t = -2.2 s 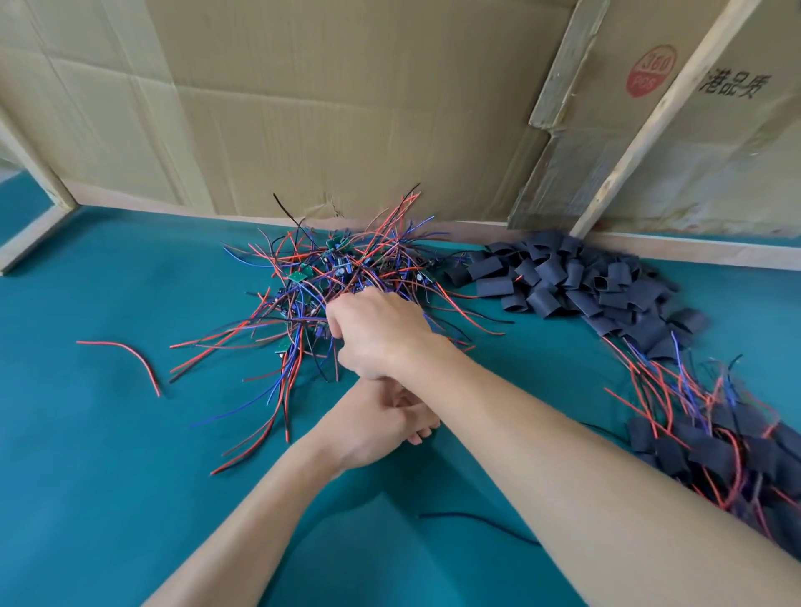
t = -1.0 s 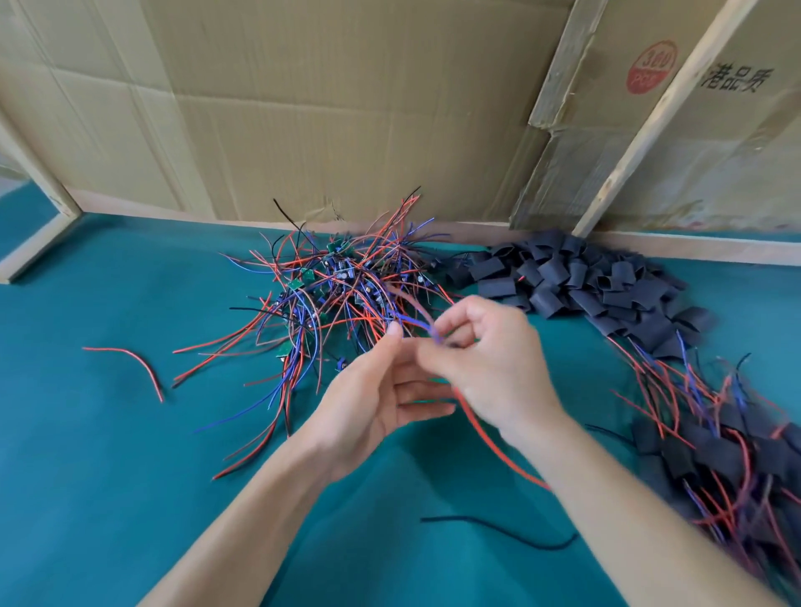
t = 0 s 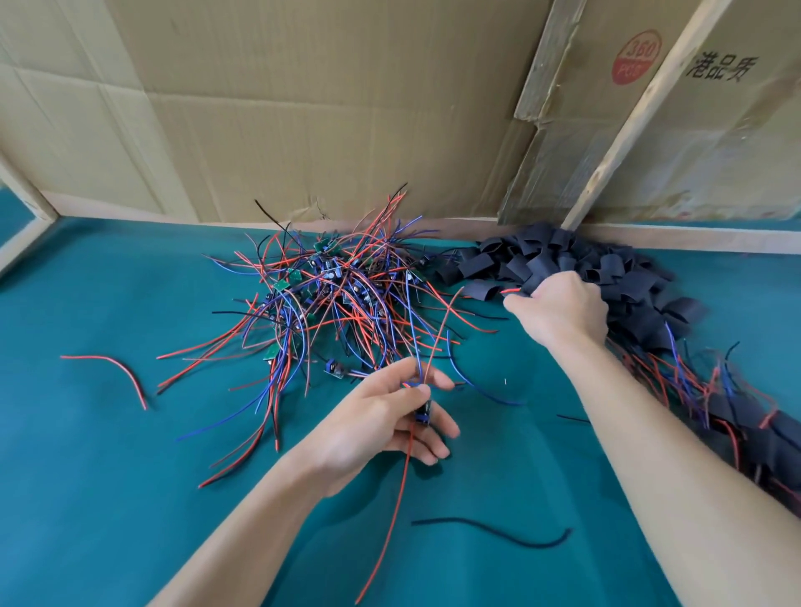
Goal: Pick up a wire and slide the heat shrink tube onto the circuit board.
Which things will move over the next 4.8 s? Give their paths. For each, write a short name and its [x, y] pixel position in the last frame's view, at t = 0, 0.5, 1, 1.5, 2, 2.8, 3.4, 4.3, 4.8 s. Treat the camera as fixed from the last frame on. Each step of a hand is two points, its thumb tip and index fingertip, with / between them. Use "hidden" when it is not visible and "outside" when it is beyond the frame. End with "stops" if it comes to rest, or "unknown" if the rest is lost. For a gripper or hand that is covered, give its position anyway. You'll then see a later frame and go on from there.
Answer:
circuit board with wires: [421, 414] [402, 415] [413, 431] [410, 434] [397, 433] [430, 463] [431, 441] [450, 405] [706, 406]
black heat shrink tube: [551, 298] [432, 373] [483, 415] [444, 438] [437, 443] [574, 342] [473, 399] [462, 397] [706, 404]
left hand: [424, 388]/[447, 391] [420, 361]/[445, 378] [428, 385]/[449, 393] [434, 388]/[456, 389] [417, 381]/[435, 381] [468, 433]/[491, 431] [462, 423]/[469, 392] [445, 407]/[441, 403] [454, 406]/[453, 421]
right hand: [511, 300]/[532, 310] [418, 409]/[424, 399] [470, 382]/[488, 372] [432, 393]/[459, 415] [392, 463]/[425, 435] [605, 323]/[588, 339] [486, 374]/[481, 375] [473, 366]/[475, 382] [684, 361]/[678, 374]

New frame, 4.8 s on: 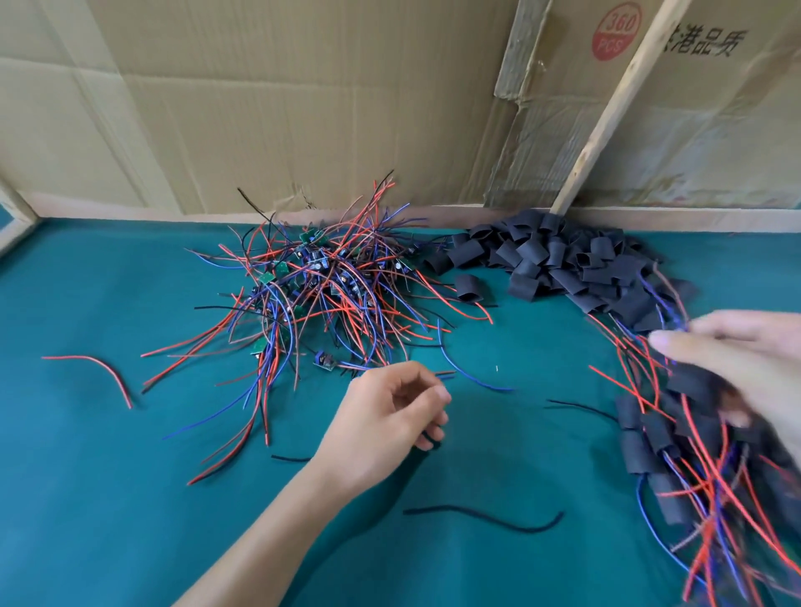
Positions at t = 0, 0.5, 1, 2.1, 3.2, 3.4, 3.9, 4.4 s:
circuit board with wires: [325, 360] [322, 362] [407, 330] [422, 443] [439, 389] [443, 395] [443, 392] [485, 373]
black heat shrink tube: [468, 288] [468, 288] [468, 288] [478, 251] [467, 359] [465, 365] [452, 378] [486, 367]
left hand: [444, 395]/[444, 409] [430, 453]/[433, 460] [409, 388]/[432, 377] [451, 396]/[465, 432] [432, 404]/[436, 381] [442, 412]/[445, 383] [433, 407]/[440, 370] [475, 396]/[452, 408]
right hand: [672, 341]/[667, 354] [363, 380]/[371, 371] [456, 374]/[472, 379] [468, 254]/[483, 241] [461, 367]/[466, 345] [458, 373]/[466, 352] [439, 387]/[453, 364] [490, 359]/[497, 352]

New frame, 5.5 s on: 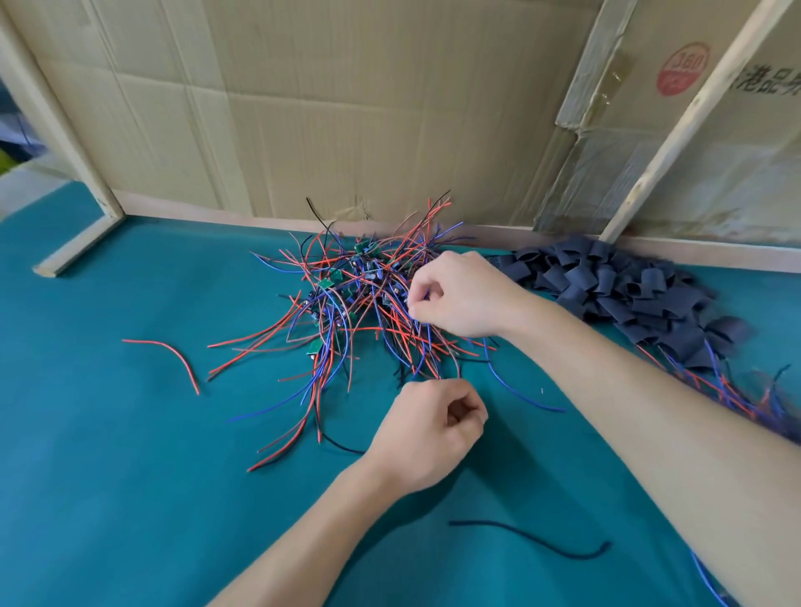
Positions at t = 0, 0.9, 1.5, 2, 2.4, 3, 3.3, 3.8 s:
circuit board with wires: hidden [485, 358] [472, 441] [463, 440] [460, 432] [455, 443] [455, 440] [443, 435]
black heat shrink tube: hidden [576, 310] [570, 303] [572, 310] [570, 290] [549, 320] [526, 324] [526, 338]
left hand: [475, 414]/[481, 423] [462, 359]/[475, 371] [489, 405]/[511, 409] [490, 394]/[514, 406] [500, 390]/[509, 389] [498, 374]/[497, 389] [502, 386]/[502, 394] [504, 394]/[500, 397]
right hand: [410, 309]/[420, 317] [530, 449]/[549, 455] [564, 312]/[559, 293] [569, 314]/[561, 312] [558, 277]/[565, 272] [554, 303]/[568, 316] [532, 309]/[547, 324] [528, 320]/[545, 332]

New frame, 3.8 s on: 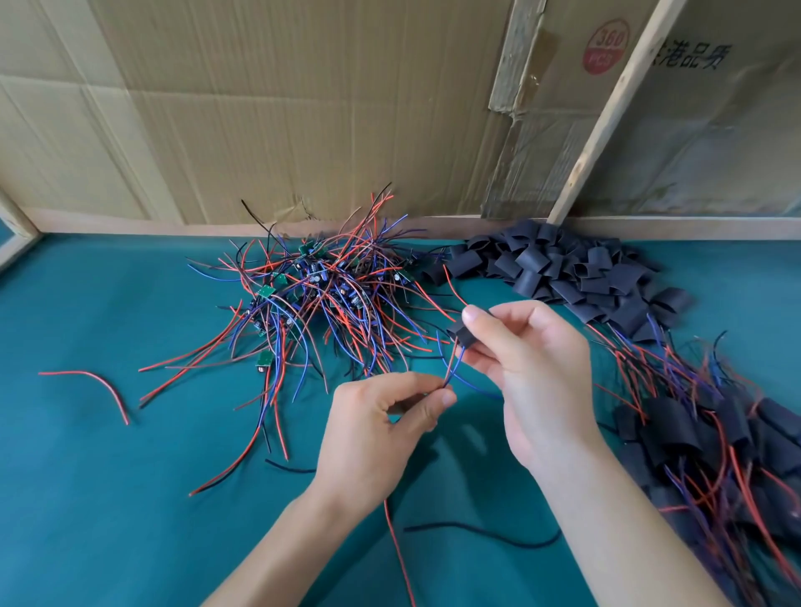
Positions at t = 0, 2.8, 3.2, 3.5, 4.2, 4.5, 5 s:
circuit board with wires: hidden hidden [356, 299] [336, 291] [419, 421] [431, 465] [424, 464]
left hand: [450, 392]/[447, 395] [444, 429]/[455, 434] [431, 422]/[446, 427] [427, 408]/[440, 411] [433, 384]/[448, 386] [451, 411]/[460, 420] [442, 404]/[463, 418]
right hand: [468, 313]/[486, 324] [565, 341]/[559, 314] [376, 313]/[390, 326] [422, 302]/[430, 325] [451, 601]/[458, 589] [523, 313]/[518, 311] [525, 275]/[537, 262]

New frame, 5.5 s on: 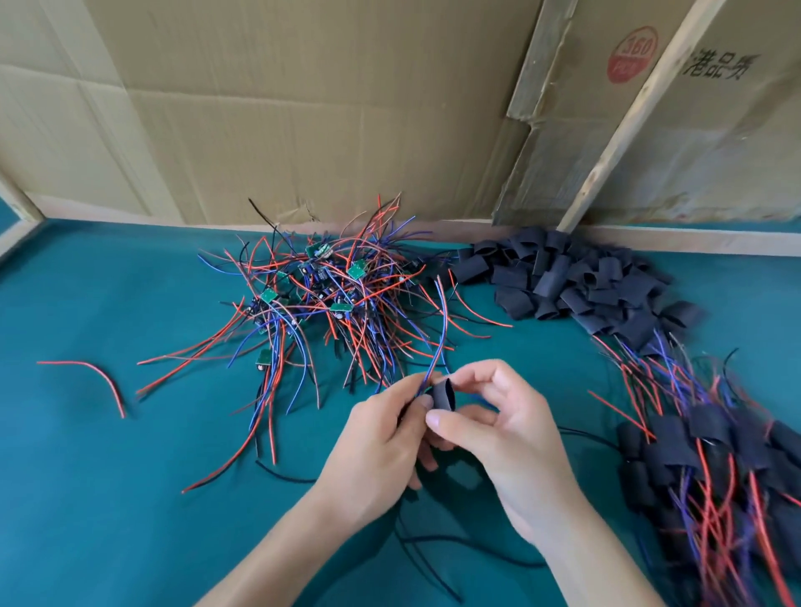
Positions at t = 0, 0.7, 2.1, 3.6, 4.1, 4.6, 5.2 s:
circuit board with wires: [407, 457] [420, 481] [420, 450] hidden hidden hidden hidden
black heat shrink tube: [443, 395] [584, 349] [486, 397] hidden hidden hidden hidden
circuit board with wires: hidden hidden hidden hidden hidden [370, 272] [424, 422]
left hand: [420, 401]/[451, 410] [458, 439]/[481, 423] [445, 438]/[472, 405] [448, 420]/[450, 428] [436, 431]/[448, 435] [435, 432]/[449, 436] [425, 376]/[462, 412]
right hand: [434, 424]/[451, 392] [581, 344]/[594, 340] [477, 393]/[487, 394] unknown

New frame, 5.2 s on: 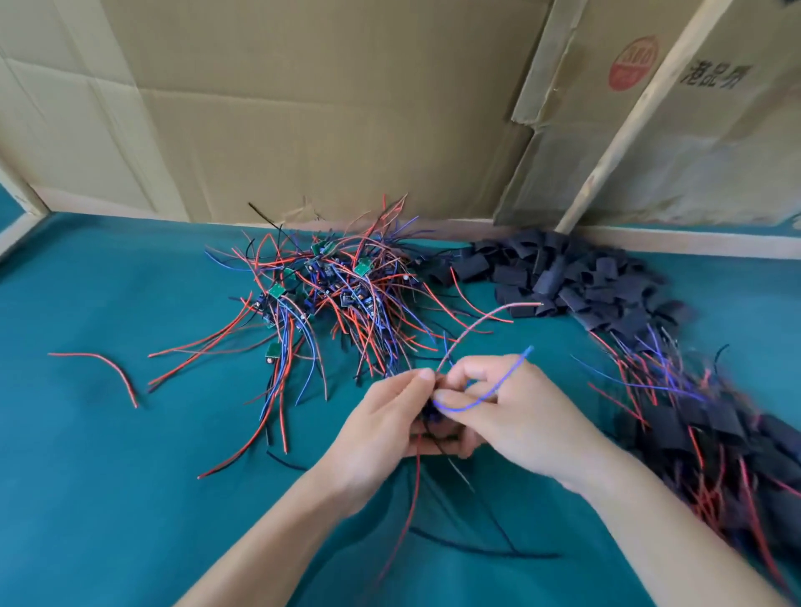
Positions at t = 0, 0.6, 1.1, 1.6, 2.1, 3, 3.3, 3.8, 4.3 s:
circuit board with wires: [432, 411] [432, 428] [432, 438] [433, 456] [432, 450] [430, 463] [431, 466] [437, 478] [432, 472]
black heat shrink tube: hidden [521, 304] [516, 366] [491, 399] [519, 412] [557, 378] [563, 380] [562, 385] [502, 399]
left hand: [433, 366]/[468, 400] [412, 461]/[473, 403] [444, 478]/[474, 412] [448, 459]/[469, 424] [462, 472]/[466, 449] [470, 415]/[481, 450] [474, 419]/[486, 450] [490, 433]/[497, 454] [479, 416]/[476, 454]
right hand: [434, 401]/[445, 417] [527, 317]/[507, 299] [507, 384]/[509, 361] [484, 419]/[497, 411] [505, 422]/[530, 421] [582, 339]/[563, 376] [594, 346]/[570, 386] [590, 351]/[574, 393] [523, 365]/[490, 387]

